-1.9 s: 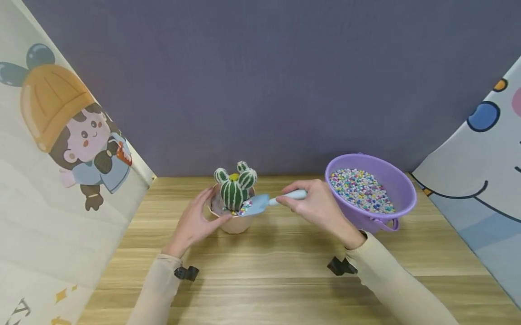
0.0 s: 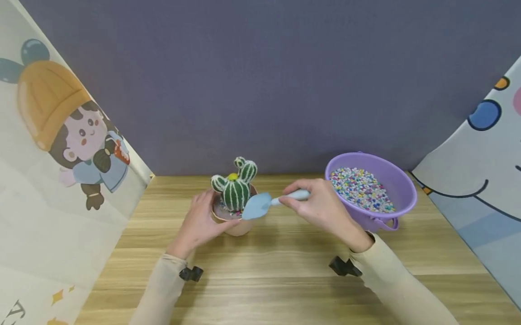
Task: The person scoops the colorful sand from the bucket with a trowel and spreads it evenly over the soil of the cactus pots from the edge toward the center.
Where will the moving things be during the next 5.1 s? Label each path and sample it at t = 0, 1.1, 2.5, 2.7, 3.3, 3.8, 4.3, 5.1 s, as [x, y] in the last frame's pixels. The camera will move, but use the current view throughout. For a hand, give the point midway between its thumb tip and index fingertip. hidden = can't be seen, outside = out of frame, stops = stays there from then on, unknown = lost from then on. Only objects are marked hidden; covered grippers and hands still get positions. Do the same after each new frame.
light blue trowel: [268, 203] [276, 203] [299, 192] [308, 188] [346, 183] [380, 186] [415, 193] [376, 191]
left hand: [232, 206] [229, 203] [255, 203] [271, 204] [312, 208] [327, 201] [343, 194] [345, 194]
right hand: [285, 199] [296, 202] [324, 191] [334, 186] [375, 185] [409, 188] [448, 191] [402, 194]

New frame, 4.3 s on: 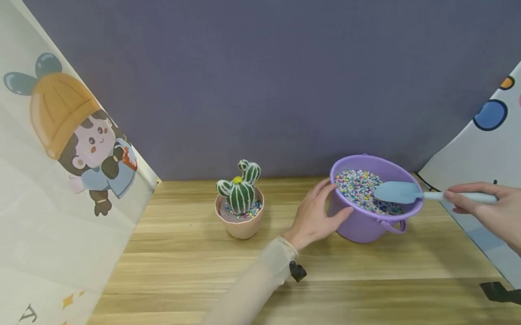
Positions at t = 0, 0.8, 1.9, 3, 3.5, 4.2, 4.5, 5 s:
light blue trowel: [422, 194] [382, 193] [394, 191] [375, 193] [359, 195] [344, 196] [334, 198] [314, 201]
left hand: [348, 197] [351, 196] [350, 196] [326, 199] [316, 203] [298, 218] [290, 223] [264, 224]
right hand: [456, 191] [409, 195] [427, 196] [409, 197] [392, 199] [374, 198] [362, 200] [342, 202]

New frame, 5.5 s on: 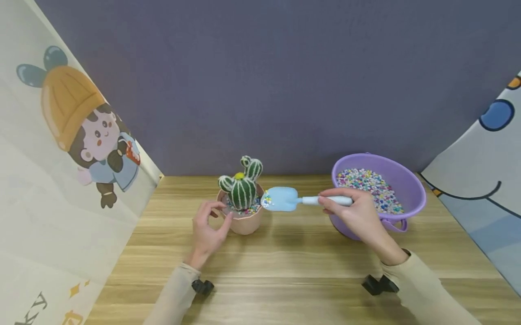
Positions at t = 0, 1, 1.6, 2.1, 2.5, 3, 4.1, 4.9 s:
light blue trowel: [300, 200] [278, 202] [273, 202] [269, 204] [269, 205] [284, 202] [312, 193] [341, 188]
left hand: [230, 210] [233, 205] [234, 207] [233, 208] [232, 208] [233, 207] [249, 193] [292, 203]
right hand: [323, 199] [294, 198] [286, 197] [283, 199] [284, 200] [301, 198] [338, 189] [369, 187]

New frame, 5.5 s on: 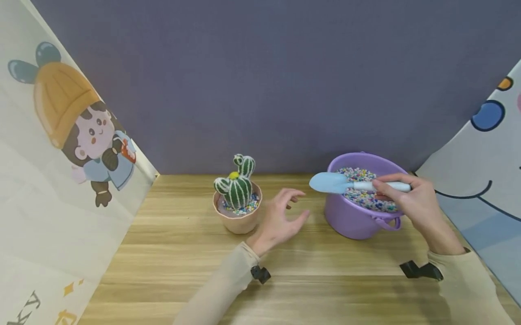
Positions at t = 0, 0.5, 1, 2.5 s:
light blue trowel: [351, 185] [359, 184] [371, 177] [370, 185]
left hand: [310, 205] [323, 202] [339, 197] [346, 197]
right hand: [379, 184] [390, 184] [402, 178] [397, 183]

